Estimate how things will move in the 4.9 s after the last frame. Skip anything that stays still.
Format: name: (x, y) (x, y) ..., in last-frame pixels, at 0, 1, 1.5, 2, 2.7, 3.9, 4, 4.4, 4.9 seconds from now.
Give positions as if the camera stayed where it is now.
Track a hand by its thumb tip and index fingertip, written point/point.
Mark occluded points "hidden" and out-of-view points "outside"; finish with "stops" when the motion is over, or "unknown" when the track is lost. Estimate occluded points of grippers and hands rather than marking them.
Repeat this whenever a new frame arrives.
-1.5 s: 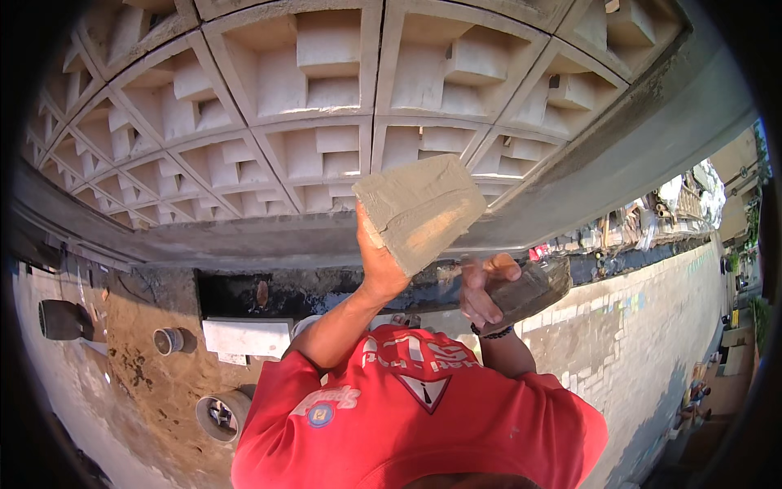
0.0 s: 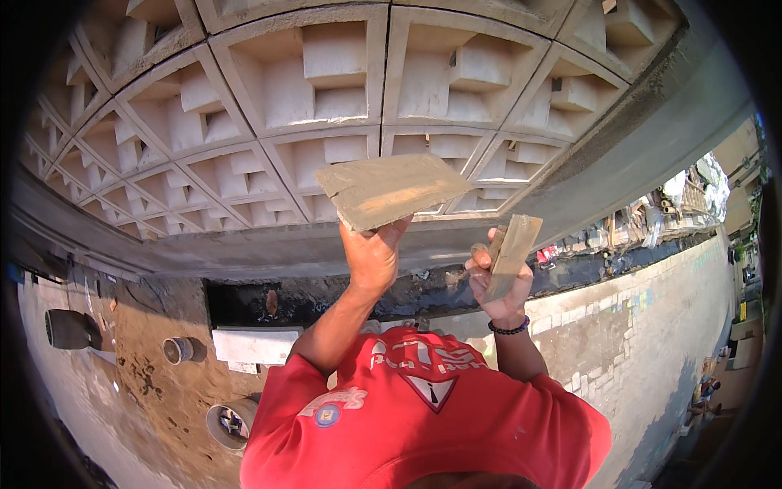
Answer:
larger mortar-covered plastering float: (391, 191) (390, 204) (395, 210) (403, 205) (398, 194) (410, 216) (412, 215) stops
smaller rectangular plastering trowel: (513, 254) (496, 232) (461, 221) (476, 252) (441, 245) (456, 255) (457, 254) (464, 241) (462, 253)
left hand: (411, 213)/(386, 183) (408, 223)/(365, 193) (400, 226)/(370, 199) (396, 219)/(379, 198) (416, 213)/(371, 188) (419, 237)/(385, 214) (419, 237)/(385, 214) (426, 239)/(392, 215) (404, 221)/(390, 199)
right hand: (514, 253)/(493, 232) (505, 238)/(488, 220) (480, 221)/(468, 203) (488, 253)/(468, 234) (444, 268)/(458, 241) (482, 266)/(456, 251) (485, 267)/(461, 252) (482, 252)/(470, 228) (482, 263)/(469, 234)

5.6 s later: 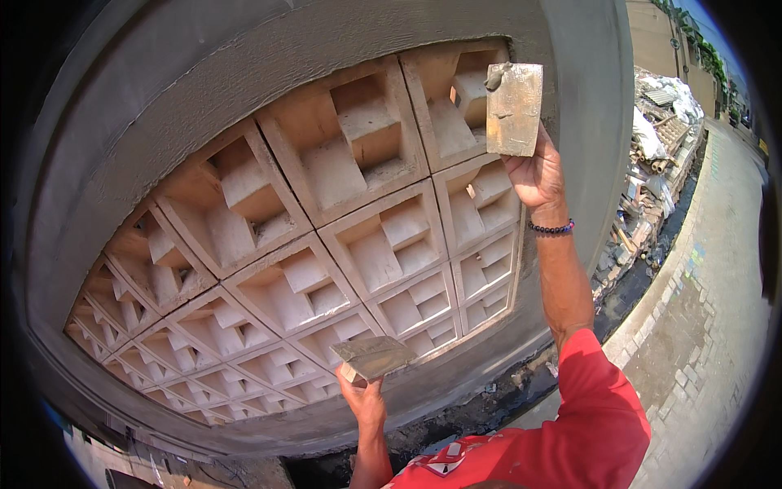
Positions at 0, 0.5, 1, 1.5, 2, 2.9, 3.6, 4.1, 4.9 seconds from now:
larger mortar-covered plastering float: (373, 357) (361, 369) (353, 378) (346, 385) (341, 388) (342, 388) (340, 383) (341, 386) (349, 379)
smaller rectangular plastering trowel: (513, 109) (496, 74) (476, 61) (437, 62) (403, 68) (475, 54) (496, 33) (237, 120) (505, 10)
left hand: (382, 370)/(355, 358) (371, 384)/(341, 369) (364, 390)/(338, 380) (357, 397)/(331, 386) (351, 401)/(324, 389) (353, 403)/(324, 390) (353, 397)/(321, 383) (351, 400)/(322, 386) (359, 393)/(332, 381)
right hand: (540, 129)/(522, 107) (507, 85)/(503, 70) (489, 69)/(497, 47) (455, 72)/(466, 61) (408, 80)/(427, 70) (484, 51)/(499, 31) (506, 27)/(519, 11) (275, 123)/(262, 89) (505, 15)/(516, 1)

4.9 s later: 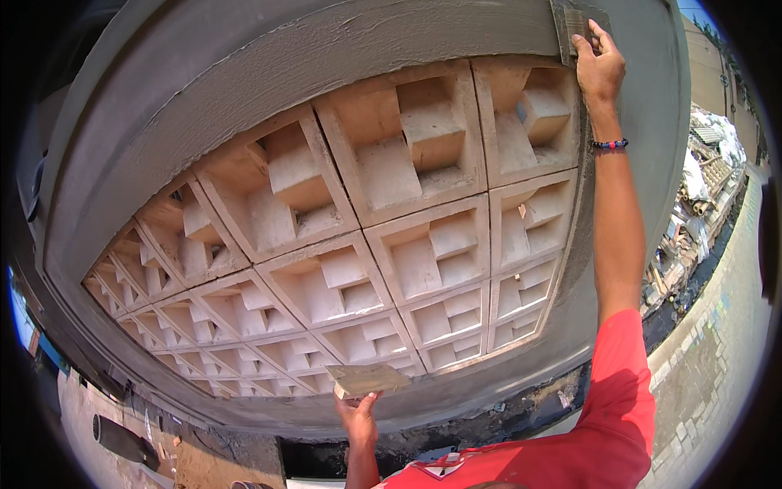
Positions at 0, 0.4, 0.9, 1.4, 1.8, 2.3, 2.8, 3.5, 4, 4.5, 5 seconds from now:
larger mortar-covered plastering float: (367, 379) (354, 391) (341, 392) (387, 370) (402, 365) (433, 348) (428, 350) (416, 360) (419, 368) (429, 368) (442, 365)
smaller rectangular plastering trowel: (577, 29) (298, 59) (514, 37) (612, 43) (597, 121) (580, 229) (506, 322) (484, 372) (483, 342) (467, 353) (474, 361)
left hand: (375, 395)/(349, 378) (363, 404)/(339, 391) (350, 406)/(329, 393) (392, 386)/(372, 369) (409, 379)/(385, 362) (441, 363)/(423, 347) (434, 367)/(411, 348) (434, 372)/(397, 359) (437, 378)/(399, 365) (438, 373)/(412, 364) (422, 376)/(418, 358)
right hand: (577, 35)/(588, 22) (316, 68)/(321, 30) (525, 49)/(523, 15) (625, 39)/(611, 22) (620, 128)/(607, 110) (597, 236)/(582, 220) (526, 319)/(510, 308) (506, 374)/(483, 374) (501, 338)/(487, 327) (483, 346)/(468, 336) (490, 363)/(472, 351)

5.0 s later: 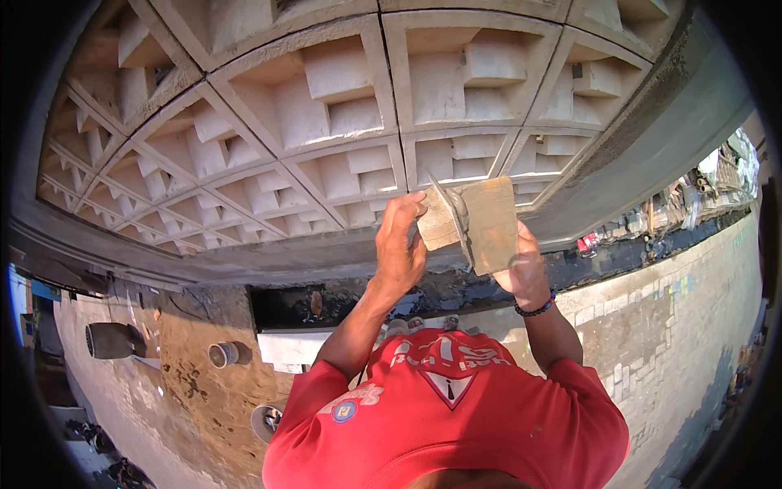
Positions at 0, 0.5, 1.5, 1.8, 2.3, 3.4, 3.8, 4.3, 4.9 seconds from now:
larger mortar-covered plastering float: (448, 220) (419, 210) (313, 259) (311, 262) (298, 269) (300, 274) (304, 255) (320, 208) (315, 200)
smaller rectangular plastering trowel: (489, 225) (504, 222) outside hidden hidden hidden outside (322, 36) (354, 216)
left hand: (420, 229)/(422, 206) (391, 228)/(396, 202) (316, 278)/(293, 264) (315, 278)/(290, 266) (302, 285)/(278, 274) (304, 291)/(281, 281) (313, 270)/(287, 258) (331, 232)/(295, 212) (338, 212)/(313, 194)
right hand: (507, 232)/(488, 211) (532, 235)/(493, 213) unknown

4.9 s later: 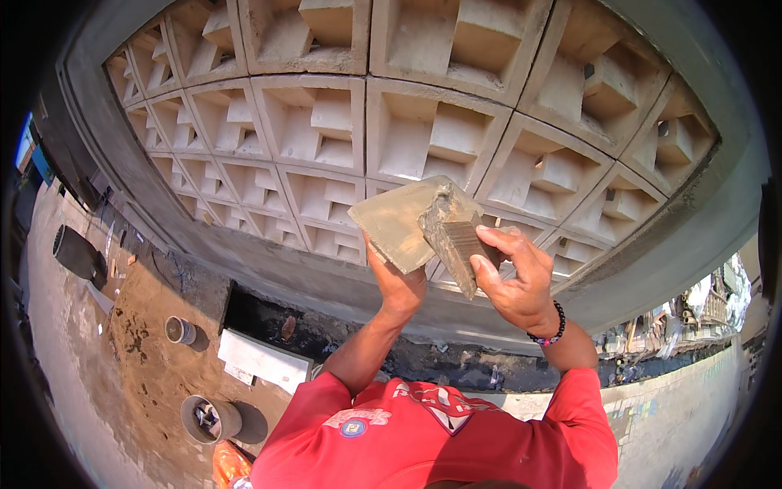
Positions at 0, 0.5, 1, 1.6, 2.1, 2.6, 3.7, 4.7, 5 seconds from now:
larger mortar-covered plastering float: (403, 221) (419, 232) (424, 230) (442, 244) (431, 247) (452, 246) (419, 265) (406, 269) (397, 266)
smaller rectangular plastering trowel: (452, 242) (467, 285) (524, 292) (497, 302) (516, 272) (501, 275) (696, 144) (679, 99) (673, 89)
left hand: (420, 238)/(402, 216) (430, 252)/(417, 234) (441, 254)/(415, 221) (450, 266)/(436, 240) (436, 264)/(416, 237) (444, 268)/(433, 241) (419, 286)/(410, 259) (409, 289)/(399, 262) (400, 288)/(389, 259)
right hand: (476, 260)/(482, 230) (495, 305)/(496, 280) (538, 306)/(538, 270) (507, 302)/(479, 292) (539, 271)/(531, 254) (517, 279)/(502, 268) (699, 162)/(703, 152) (684, 118)/(687, 123) (673, 102)/(676, 109)

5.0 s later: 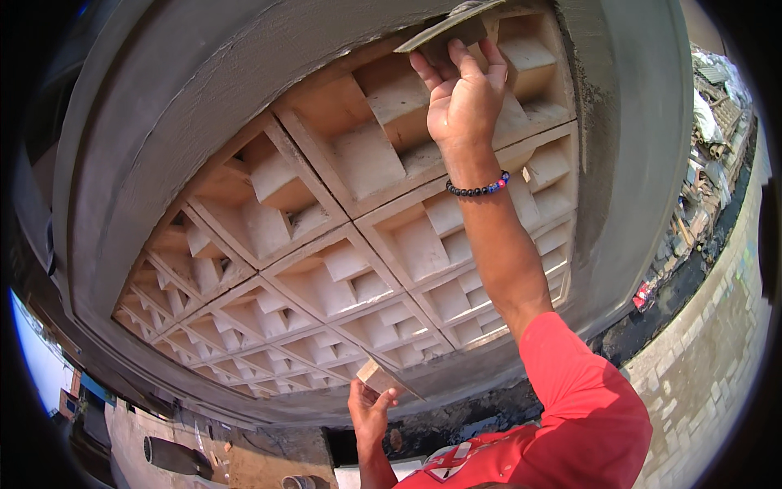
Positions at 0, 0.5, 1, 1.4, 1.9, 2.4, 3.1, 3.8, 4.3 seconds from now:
larger mortar-covered plastering float: (384, 375) (375, 383) (364, 386) (368, 362) (326, 342) (364, 363) (400, 354) (386, 391) (403, 380)
smaller rectangular plastering trowel: (448, 29) (379, 54) (319, 86) (277, 118) (304, 316) (433, 344) (457, 382) (439, 340) (434, 344)
left hand: (394, 390)/(376, 373) (383, 394)/(364, 378) (373, 401)/(355, 386) (375, 375)/(358, 360) (362, 349)/(343, 336) (381, 371)/(368, 358) (416, 376)/(398, 366) (401, 400)/(367, 387) (414, 383)/(385, 374)
right hand: (455, 45)/(479, 38) (385, 69)/(418, 58) (324, 103)/(361, 85) (281, 135)/(314, 112) (322, 317)/(313, 286) (453, 349)/(430, 347) (464, 381)/(444, 382) (448, 338)/(441, 316) (440, 341)/(433, 320)

